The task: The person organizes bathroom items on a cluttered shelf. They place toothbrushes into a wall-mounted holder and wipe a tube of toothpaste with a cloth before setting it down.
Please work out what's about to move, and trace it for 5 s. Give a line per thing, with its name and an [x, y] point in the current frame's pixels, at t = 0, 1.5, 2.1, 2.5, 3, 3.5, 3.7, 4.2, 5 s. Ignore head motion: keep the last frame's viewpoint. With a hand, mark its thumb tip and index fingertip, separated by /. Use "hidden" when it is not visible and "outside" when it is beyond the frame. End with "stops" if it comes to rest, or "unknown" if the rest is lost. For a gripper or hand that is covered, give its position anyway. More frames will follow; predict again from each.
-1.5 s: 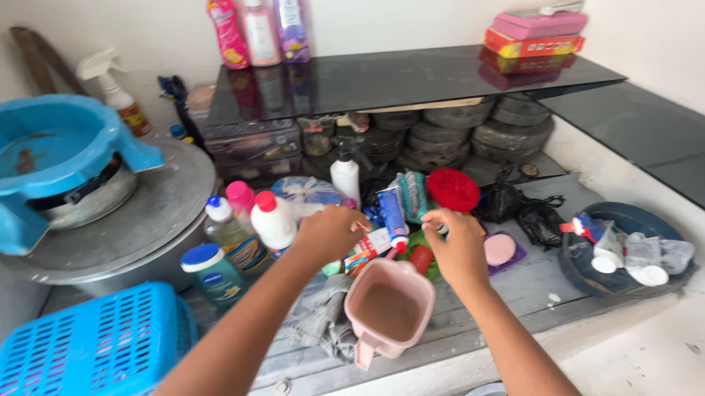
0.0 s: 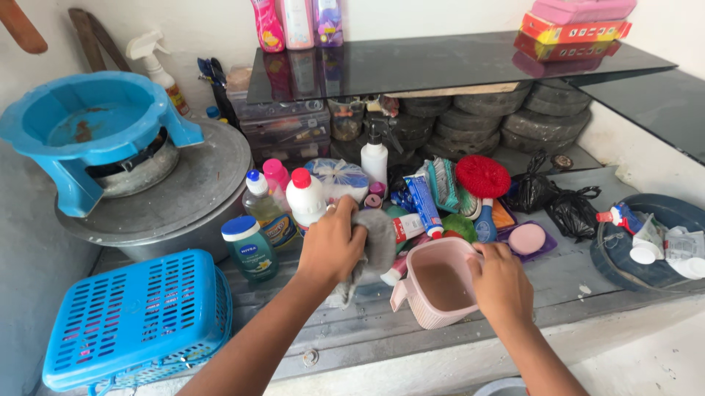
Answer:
red and blue Colgate toothpaste tube: [424, 205] [423, 163] [431, 144] [451, 166] [409, 176] [282, 234] [235, 249] [203, 253] [220, 264]
grey cloth: [369, 247] [513, 189] [468, 129] [488, 206] [479, 239] [360, 247] [331, 257] [217, 270] [257, 240]
left hand: [359, 227]/[351, 213] [433, 170]/[426, 153] [435, 116]/[427, 122] [445, 124]/[436, 131] [403, 151]/[411, 147] [277, 203]/[292, 204] [222, 224]/[251, 224] [175, 235]/[214, 214] [182, 235]/[240, 235]
right hand: [469, 253]/[479, 240] [523, 160]/[520, 155] [468, 144]/[469, 124] [488, 167]/[474, 168] [482, 197]/[463, 203] [363, 212]/[354, 209] [333, 224]/[332, 217] [210, 285]/[221, 251] [262, 241]/[255, 215]

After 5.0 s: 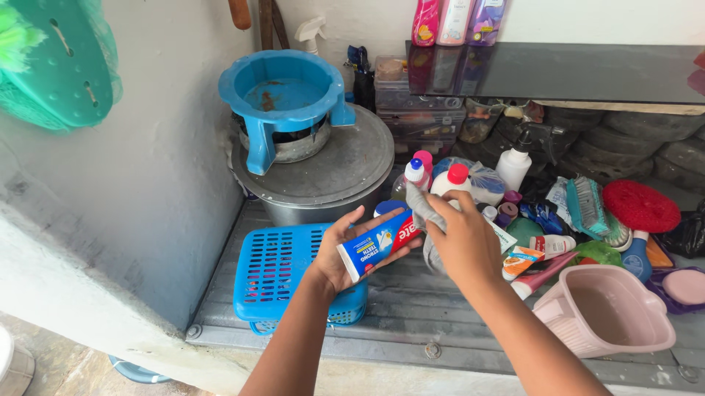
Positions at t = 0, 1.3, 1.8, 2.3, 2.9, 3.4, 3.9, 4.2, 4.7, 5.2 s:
red and blue Colgate toothpaste tube: [384, 240] [387, 233] [390, 237] [394, 242] [392, 241] [393, 235] [398, 234] [394, 233] [398, 233] [402, 232]
grey cloth: [426, 223] [406, 220] [397, 218] [481, 255] [463, 237] [384, 248] [353, 258] [362, 275] [350, 259] [347, 255]
left hand: [361, 206]/[403, 215] [350, 200]/[394, 217] [358, 199]/[395, 220] [374, 238]/[407, 221] [366, 238]/[403, 217] [366, 225]/[399, 216] [365, 212]/[408, 218] [360, 212]/[403, 214] [357, 212]/[406, 211] [355, 207]/[408, 209]
right hand: [427, 225]/[424, 199] [418, 247]/[398, 206] [407, 247]/[388, 209] [490, 226]/[500, 202] [478, 256]/[457, 212] [408, 267]/[373, 241] [370, 276]/[352, 250] [375, 288]/[359, 260] [371, 276]/[358, 254] [365, 274]/[353, 247]

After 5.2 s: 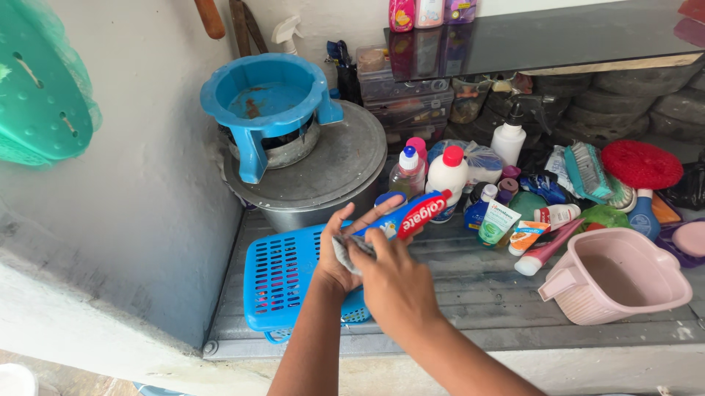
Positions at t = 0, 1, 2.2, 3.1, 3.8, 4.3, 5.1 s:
red and blue Colgate toothpaste tube: [400, 223] [392, 223] [389, 230] [388, 232] [397, 222] [391, 228] [387, 226]
grey cloth: [348, 254] [351, 257] [472, 277] [423, 212] [376, 240] [394, 220] [390, 220]
left hand: [350, 204]/[403, 199] [343, 199]/[398, 198] [345, 198]/[397, 201] [362, 214]/[393, 202] [360, 206]/[395, 204] [371, 215]/[388, 214] [354, 203]/[388, 206]
right hand: [368, 270]/[353, 245] [369, 272]/[355, 252] [492, 245]/[478, 244] [425, 239]/[410, 207] [399, 254]/[378, 246] [411, 250]/[390, 219] [402, 251]/[383, 222]

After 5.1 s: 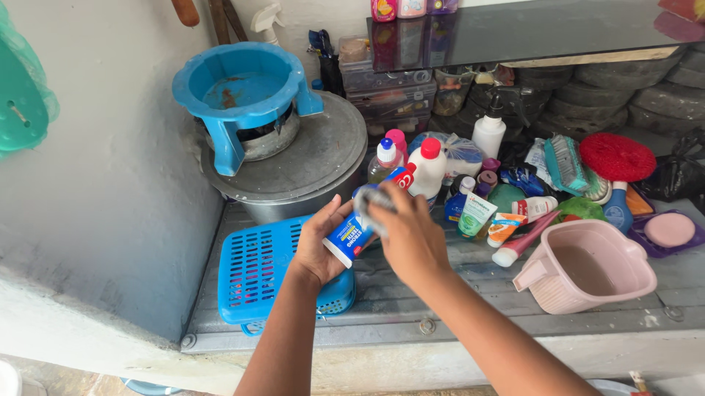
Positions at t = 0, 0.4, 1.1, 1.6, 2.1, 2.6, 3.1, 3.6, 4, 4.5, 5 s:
red and blue Colgate toothpaste tube: [369, 215] [370, 214] [378, 221] [382, 224] [476, 206] [494, 225] [450, 219] [393, 222] [379, 216] stops
grey cloth: [372, 208] [384, 194] [405, 213] [439, 202] [478, 252] [504, 258] [480, 267] [452, 248] [387, 212] [407, 198] [384, 219]
left hand: [336, 191]/[372, 195] [340, 190]/[375, 192] [369, 231]/[378, 200] [372, 236]/[385, 198] [450, 255]/[486, 195] [469, 236]/[460, 240] [381, 203]/[419, 202] [328, 209]/[362, 209] [320, 210]/[357, 203] stops
right hand: [384, 239]/[365, 210] [391, 230]/[381, 204] [411, 229]/[379, 192] [444, 204]/[426, 171] [496, 188]/[470, 188] [536, 206]/[507, 203] [480, 224]/[471, 220] [465, 214]/[466, 213] [396, 226]/[384, 206] [414, 225]/[395, 201] [388, 241]/[378, 209]

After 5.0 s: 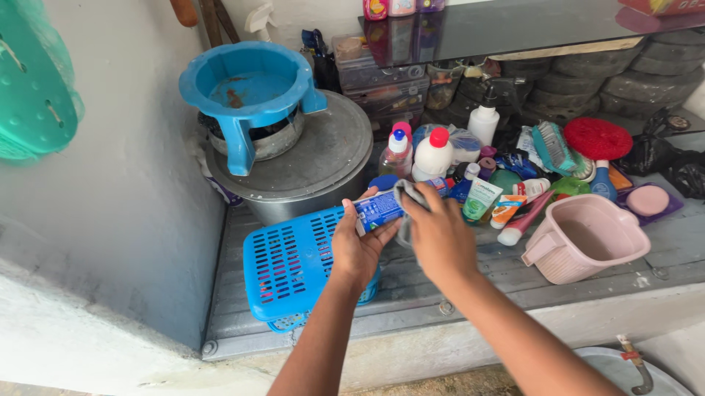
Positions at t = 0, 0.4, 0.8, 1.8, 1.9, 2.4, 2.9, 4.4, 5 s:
red and blue Colgate toothpaste tube: [399, 202] [396, 198] [394, 200] [410, 203] [407, 202] [377, 219] [370, 216] [362, 230] [351, 235]
grey cloth: [407, 204] [423, 189] [416, 202] [469, 243] [470, 251] [487, 249] [485, 223] [317, 251] [346, 242]
left hand: [345, 203]/[377, 191] [337, 201]/[372, 188] [336, 201]/[371, 190] [355, 191]/[380, 188] [389, 196]/[388, 185] [364, 195]/[388, 201] [376, 236]/[374, 207] [321, 267]/[311, 241] [326, 263]/[309, 241]
right hand: [412, 224]/[400, 194] [424, 211]/[412, 182] [418, 212]/[404, 184] [477, 199]/[461, 197] [475, 204]/[463, 215] [486, 208]/[484, 210] [515, 188]/[492, 179] [341, 271]/[321, 247] [346, 252]/[333, 228]

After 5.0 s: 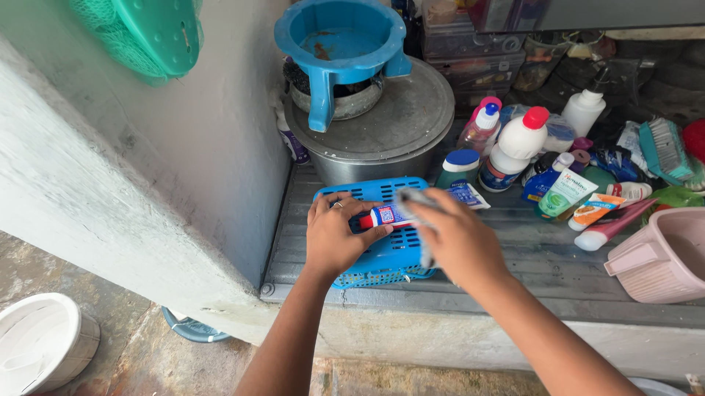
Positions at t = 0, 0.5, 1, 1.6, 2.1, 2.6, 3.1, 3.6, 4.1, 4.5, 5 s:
grey cloth: [415, 215] [439, 208] [451, 205] [402, 189] [462, 213] [452, 239] [375, 205] [387, 195] [384, 203] [393, 201] [420, 183]
right hand: [414, 224]/[404, 198] [427, 212]/[429, 188] [441, 193]/[445, 176] [406, 201]/[401, 189] [448, 181]/[455, 169] [462, 213]/[461, 198] [374, 222]/[378, 199] [397, 216]/[397, 197] [398, 226]/[396, 208] [406, 224]/[400, 206] [428, 203]/[423, 186]

